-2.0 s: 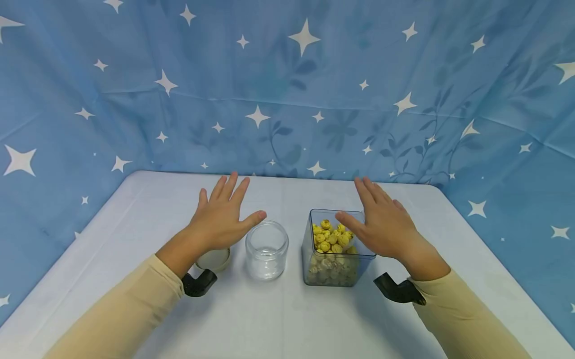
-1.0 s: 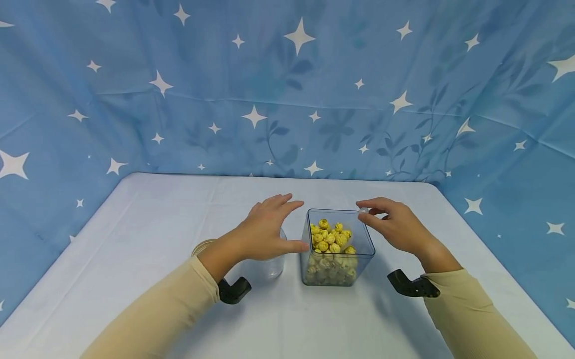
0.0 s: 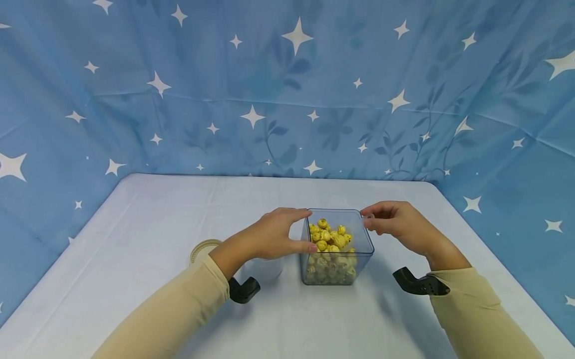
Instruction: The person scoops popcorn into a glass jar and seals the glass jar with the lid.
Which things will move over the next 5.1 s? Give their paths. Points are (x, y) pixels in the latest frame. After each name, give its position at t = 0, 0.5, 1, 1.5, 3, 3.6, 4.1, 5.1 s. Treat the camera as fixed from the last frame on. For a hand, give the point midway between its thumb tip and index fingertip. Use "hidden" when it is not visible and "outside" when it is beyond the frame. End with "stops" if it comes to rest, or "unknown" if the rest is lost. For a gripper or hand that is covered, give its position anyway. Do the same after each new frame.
translucent plastic scoop: (350, 229) (350, 230) (348, 231) (347, 233) (352, 225) (353, 221) (350, 215) (314, 214)
right hand: (368, 219) (367, 219) (371, 217) (379, 217) (390, 209) (393, 208) (390, 203) (354, 201)

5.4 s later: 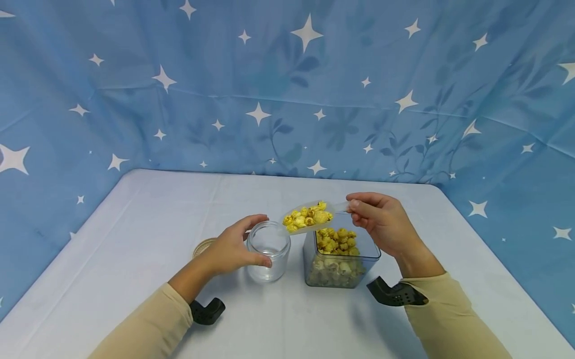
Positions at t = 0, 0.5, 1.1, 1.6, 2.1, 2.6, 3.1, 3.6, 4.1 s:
translucent plastic scoop: (314, 216) (305, 220) (301, 220) (299, 220) (301, 221) (323, 222) (355, 220) (366, 219) (364, 222)
left hand: (275, 239) (275, 240) (275, 239) (275, 240) (274, 240) (275, 238) (294, 219) (326, 221) (332, 224)
right hand: (354, 202) (341, 204) (336, 203) (335, 203) (337, 204) (365, 209) (400, 211) (410, 213) (406, 210)

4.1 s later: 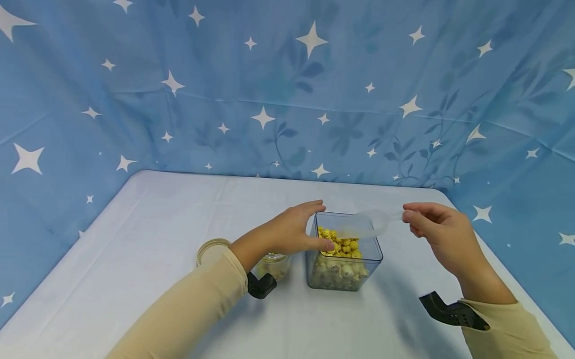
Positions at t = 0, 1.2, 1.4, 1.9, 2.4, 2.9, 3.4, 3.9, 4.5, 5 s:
translucent plastic scoop: (367, 224) (359, 226) (354, 229) (352, 231) (352, 233) (352, 231) (351, 231) (353, 231) (350, 234) (345, 237)
right hand: (408, 213) (388, 210) (380, 214) (376, 219) (376, 222) (375, 220) (374, 219) (378, 218) (375, 222) (366, 228)

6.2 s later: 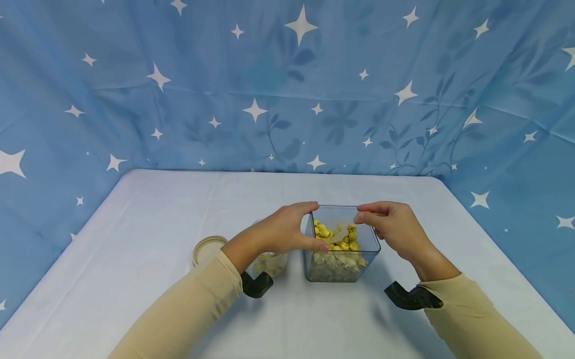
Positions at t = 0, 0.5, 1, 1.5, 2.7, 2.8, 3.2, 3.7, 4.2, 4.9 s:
translucent plastic scoop: (339, 228) (339, 224) (343, 222) (346, 221) (348, 219) stops
right hand: (361, 214) (372, 208) (378, 208) (382, 210) (388, 209) stops

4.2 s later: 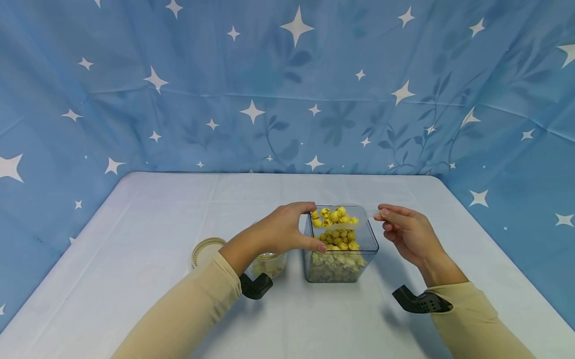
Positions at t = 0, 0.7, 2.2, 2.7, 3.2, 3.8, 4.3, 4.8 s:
translucent plastic scoop: (345, 217) (346, 215) (329, 211) (315, 214) (306, 219) (304, 217) (321, 213) (358, 211)
left hand: (326, 226) (327, 226) (284, 222) (275, 237) (275, 239) (274, 240) (274, 238) (296, 221)
right hand: (384, 209) (386, 209) (372, 198) (357, 196) (345, 199) (345, 198) (361, 194) (397, 189)

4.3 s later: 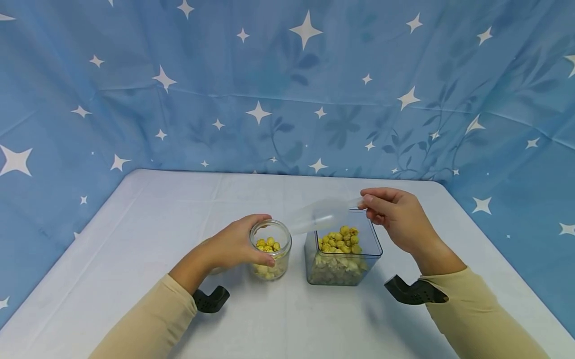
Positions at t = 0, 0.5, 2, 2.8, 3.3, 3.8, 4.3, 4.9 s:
translucent plastic scoop: (326, 214) (363, 214) (347, 244) (350, 241) (350, 241) (356, 240) (349, 242) (359, 234)
left hand: (278, 239) (301, 222) (332, 230) unknown
right hand: (366, 197) (402, 193) (377, 230) (382, 221) (378, 223) (378, 222) (371, 227) (382, 219)

